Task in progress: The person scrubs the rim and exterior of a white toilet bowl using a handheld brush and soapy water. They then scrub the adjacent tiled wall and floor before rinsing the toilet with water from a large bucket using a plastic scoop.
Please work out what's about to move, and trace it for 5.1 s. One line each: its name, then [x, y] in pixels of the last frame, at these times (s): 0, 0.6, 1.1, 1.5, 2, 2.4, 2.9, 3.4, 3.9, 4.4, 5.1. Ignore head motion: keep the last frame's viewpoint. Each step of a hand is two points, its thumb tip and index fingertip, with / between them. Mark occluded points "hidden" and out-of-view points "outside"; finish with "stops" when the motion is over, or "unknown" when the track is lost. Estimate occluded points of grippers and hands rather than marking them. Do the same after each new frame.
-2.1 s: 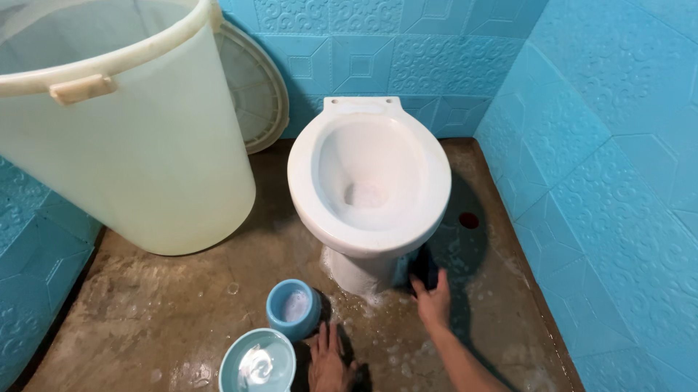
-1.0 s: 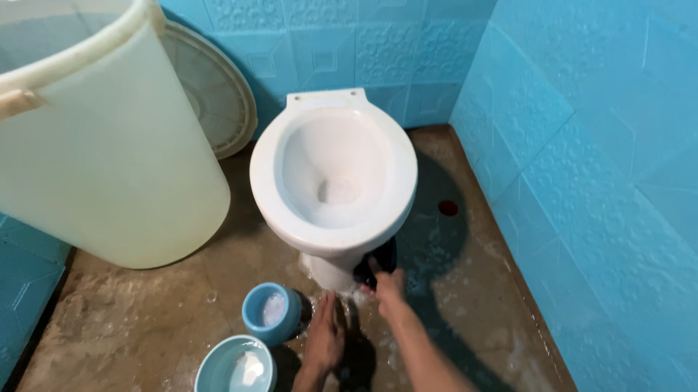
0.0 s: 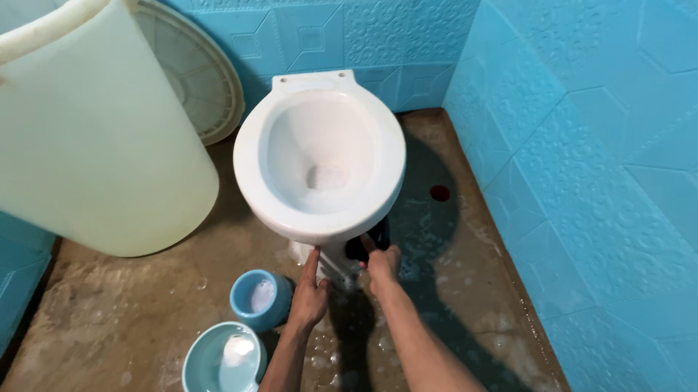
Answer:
black and blue scrub brush: [370, 240] [367, 249] [373, 250] [377, 231] [371, 236] [362, 265] [331, 279] [312, 269] [355, 272] [409, 243] [378, 282]
left hand: [324, 282]/[314, 247] [332, 301]/[321, 265] [329, 324]/[320, 289] [329, 327]/[321, 289] [333, 329]/[320, 290] [333, 328]/[318, 293] [331, 328]/[315, 295] [333, 329]/[315, 297] [332, 332]/[314, 301] stops
right hand: [362, 237]/[372, 246] [358, 251]/[370, 249] [364, 253]/[376, 251] [370, 231]/[375, 234] [365, 241]/[369, 238] [359, 283]/[373, 258] [356, 287]/[334, 265] [331, 279]/[315, 254] [379, 287]/[361, 260] [400, 254]/[422, 247] [374, 291]/[382, 284]

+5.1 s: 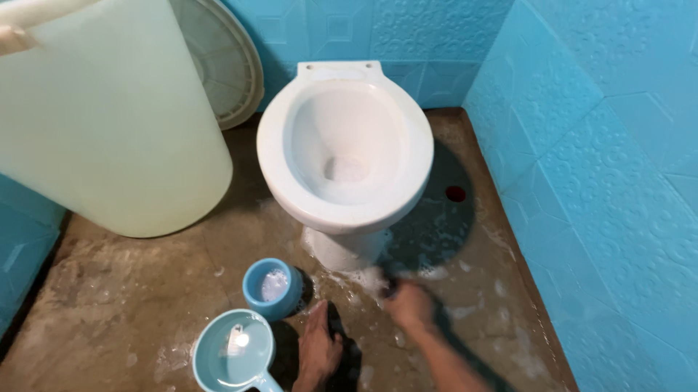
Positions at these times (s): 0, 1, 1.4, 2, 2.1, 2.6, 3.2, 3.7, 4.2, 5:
black and blue scrub brush: [387, 285] [403, 280] [416, 269] [380, 262] [381, 248] [383, 242] [380, 251] [381, 259] [374, 248] [416, 226]
left hand: [336, 336]/[321, 301] [341, 338]/[328, 302] [341, 337]/[329, 298] [339, 338]/[328, 300] [338, 340]/[327, 303] [341, 340]/[330, 301] [340, 340]/[329, 301] [334, 282]/[316, 244] [336, 266]/[335, 222] [331, 272]/[331, 220]
right hand: [383, 294]/[391, 287] [405, 303]/[406, 277] [411, 284]/[423, 260] [375, 256]/[392, 259] [376, 244]/[383, 252] [377, 243]/[384, 249] [372, 254]/[384, 258] [363, 271]/[396, 256] [364, 257]/[388, 244] [402, 232]/[422, 228]

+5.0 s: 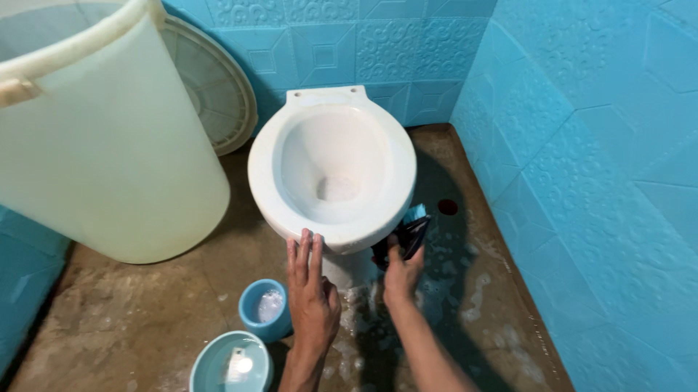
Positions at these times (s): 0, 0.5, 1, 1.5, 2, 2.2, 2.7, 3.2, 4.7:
black and blue scrub brush: [405, 236] [393, 241] [412, 225] [399, 233] [398, 232] [388, 244] [389, 244] [400, 232] [340, 262]
left hand: [321, 287]/[317, 237] [320, 289]/[316, 236] [323, 285]/[316, 237] [328, 285]/[327, 238] [329, 294]/[326, 250] [332, 298]/[328, 250] [337, 288]/[297, 248] [335, 280]/[318, 255] [346, 259]/[325, 253]
right hand: [391, 243]/[412, 237] [378, 243]/[388, 238] [396, 233]/[410, 225] [384, 246]/[402, 238] [384, 241]/[398, 231] [373, 247]/[392, 235] [373, 249]/[409, 244] [379, 244]/[409, 232] [356, 245]/[353, 219]

